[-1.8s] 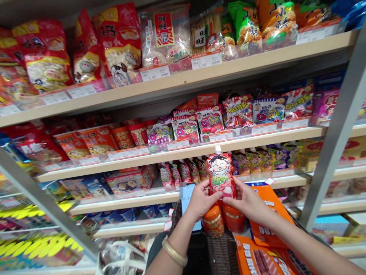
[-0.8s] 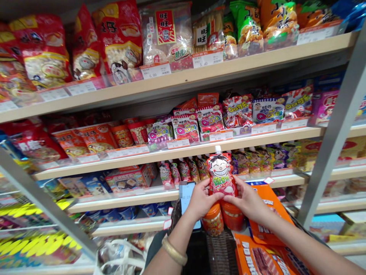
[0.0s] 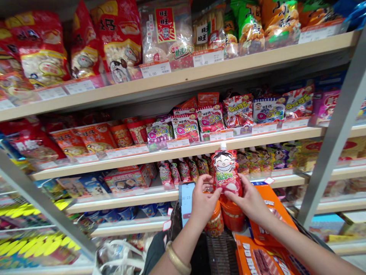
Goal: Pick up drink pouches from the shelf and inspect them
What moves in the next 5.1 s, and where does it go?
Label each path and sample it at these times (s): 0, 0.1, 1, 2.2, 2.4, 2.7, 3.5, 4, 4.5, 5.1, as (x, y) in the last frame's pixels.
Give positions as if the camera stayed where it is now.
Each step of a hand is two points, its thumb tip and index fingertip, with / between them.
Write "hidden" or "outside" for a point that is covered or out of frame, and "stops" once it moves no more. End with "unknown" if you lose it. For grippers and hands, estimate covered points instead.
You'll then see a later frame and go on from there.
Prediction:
red drink pouch with white spout: (225, 172) (227, 172) (212, 178) (213, 178) (221, 179) (230, 177) (224, 189) (221, 191) (169, 178) (153, 180)
left hand: (220, 189)/(213, 178) (220, 189)/(217, 183) (206, 181)/(213, 192) (207, 182)/(217, 186) (210, 185)/(216, 175) (221, 192)/(220, 174) (223, 194)/(219, 185) (219, 190)/(218, 185) (165, 183)/(167, 176) (149, 187)/(149, 181)
right hand: (226, 190)/(228, 177) (225, 191)/(230, 178) (225, 208)/(214, 198) (229, 197)/(219, 184) (228, 194)/(223, 179) (228, 192)/(226, 187) (238, 199)/(241, 193) (236, 200)/(231, 202) (178, 191)/(169, 192) (152, 183)/(145, 175)

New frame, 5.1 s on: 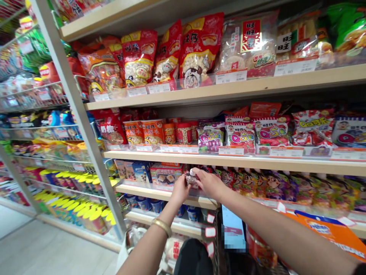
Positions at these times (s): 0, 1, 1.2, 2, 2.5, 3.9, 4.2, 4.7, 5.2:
red drink pouch with white spout: (192, 180) (195, 176) (194, 174) hidden hidden (200, 175) stops
orange Ovaltine wafer bag: hidden hidden hidden (170, 170) (166, 177) (289, 186) (289, 190) (296, 194) (297, 194)
left hand: (188, 185)/(189, 179) (196, 188)/(196, 187) (196, 186)/(197, 187) (164, 170)/(168, 166) (154, 176)/(154, 177) (281, 207)/(276, 209) (281, 210)/(273, 202) (286, 217)/(276, 209) (286, 218)/(275, 211)
right hand: (197, 182)/(191, 172) (197, 183)/(192, 178) (197, 183)/(192, 177) (174, 174)/(172, 166) (178, 185)/(176, 180) (318, 213)/(307, 203) (316, 218)/(307, 207) (316, 221)/(307, 205) (319, 222)/(310, 202)

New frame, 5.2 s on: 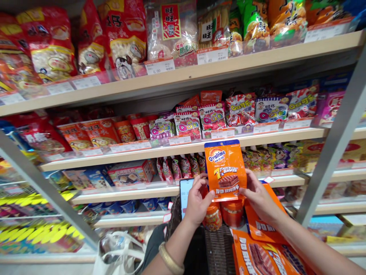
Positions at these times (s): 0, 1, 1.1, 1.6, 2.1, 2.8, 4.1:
orange Ovaltine wafer bag: (226, 170) (227, 179) (226, 180) (226, 183) (229, 179) (228, 180) (225, 181)
left hand: (215, 191)/(211, 187) (210, 184)/(214, 188) (208, 182)/(212, 194) (204, 184)/(213, 182) (222, 197)/(215, 175) (218, 190)/(215, 175) (216, 194)/(208, 175)
right hand: (237, 188)/(237, 173) (248, 179)/(233, 174) (249, 179)/(232, 175) (235, 190)/(230, 180) (237, 183)/(232, 178) (236, 183)/(230, 174) (234, 191)/(231, 174)

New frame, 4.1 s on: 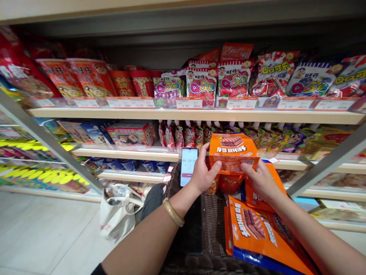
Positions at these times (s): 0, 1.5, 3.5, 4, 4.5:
orange Ovaltine wafer bag: (233, 153) (237, 156) (197, 202) (192, 209) (190, 211)
left hand: (222, 162)/(214, 145) (223, 165)/(222, 148) (146, 194)/(147, 186) unknown
right hand: (240, 163)/(238, 147) (250, 159)/(245, 150) (215, 229)/(221, 197) (211, 238)/(217, 201) (212, 240)/(216, 201)

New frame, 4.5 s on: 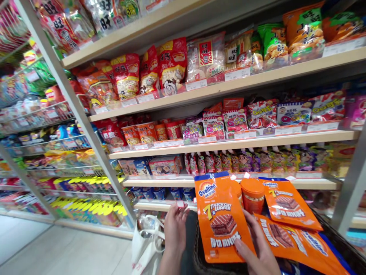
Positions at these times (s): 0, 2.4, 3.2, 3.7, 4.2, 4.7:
orange Ovaltine wafer bag: (222, 218) (221, 225) (216, 229) (217, 224) (224, 220) (224, 223)
left hand: (179, 205)/(179, 205) (187, 206)/(188, 190) (193, 234)/(206, 219) (201, 227)/(211, 216) (213, 225)/(221, 217) (216, 229)/(224, 222)
right hand: (240, 234)/(241, 212) (237, 236)/(236, 216) (243, 217)/(232, 211) unknown

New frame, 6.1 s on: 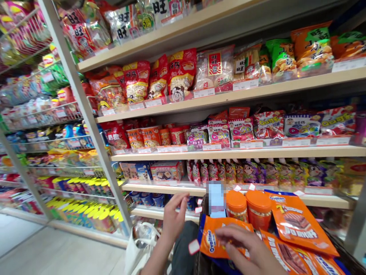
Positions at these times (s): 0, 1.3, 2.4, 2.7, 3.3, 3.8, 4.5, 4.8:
red drink pouch with white spout: (190, 171) (175, 176) (243, 178) (246, 179) (246, 181) (248, 181) (242, 184) (242, 181)
left hand: (185, 199)/(190, 196) (181, 179)/(180, 174) (248, 187)/(243, 182) (251, 190)/(246, 183) (252, 191)/(247, 183) (252, 194)/(243, 182) (248, 192)/(247, 188) (248, 188)/(247, 183)

